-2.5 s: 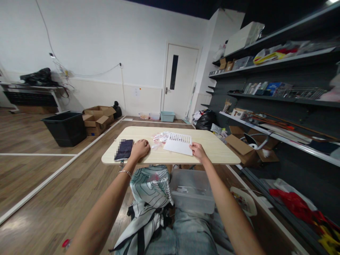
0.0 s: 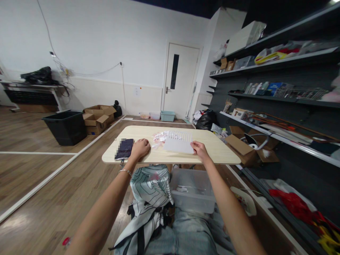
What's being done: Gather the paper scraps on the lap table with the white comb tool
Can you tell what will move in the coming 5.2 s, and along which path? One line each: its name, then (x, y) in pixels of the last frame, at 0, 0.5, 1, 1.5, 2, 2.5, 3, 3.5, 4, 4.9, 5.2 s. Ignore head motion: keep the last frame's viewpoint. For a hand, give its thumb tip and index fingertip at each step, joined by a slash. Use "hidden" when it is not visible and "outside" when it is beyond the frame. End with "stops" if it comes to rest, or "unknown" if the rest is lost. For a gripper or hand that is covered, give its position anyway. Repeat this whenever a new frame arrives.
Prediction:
white comb-like card with rows of colored marks: (178, 142) (175, 145) (176, 147) (176, 148) (177, 148) (174, 149) (179, 143) (182, 144) (186, 146) (186, 148) (183, 149)

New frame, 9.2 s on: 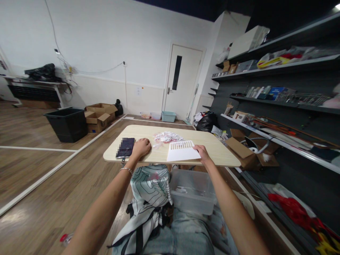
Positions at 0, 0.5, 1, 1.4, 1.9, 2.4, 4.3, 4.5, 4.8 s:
white comb-like card with rows of colored marks: (183, 150) (183, 148) (179, 151) (182, 143) (179, 147) (177, 151) hidden (188, 145) (188, 145)
right hand: (193, 147)/(196, 151) (194, 146)/(196, 150) (190, 148)/(194, 152) (193, 143)/(193, 145) (189, 147)/(189, 148) (187, 148)/(187, 150) unknown

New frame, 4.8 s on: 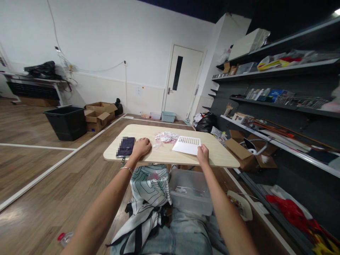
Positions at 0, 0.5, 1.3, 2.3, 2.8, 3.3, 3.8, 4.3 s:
white comb-like card with rows of colored marks: (188, 145) (186, 145) (185, 146) (185, 145) (185, 145) (183, 147) stops

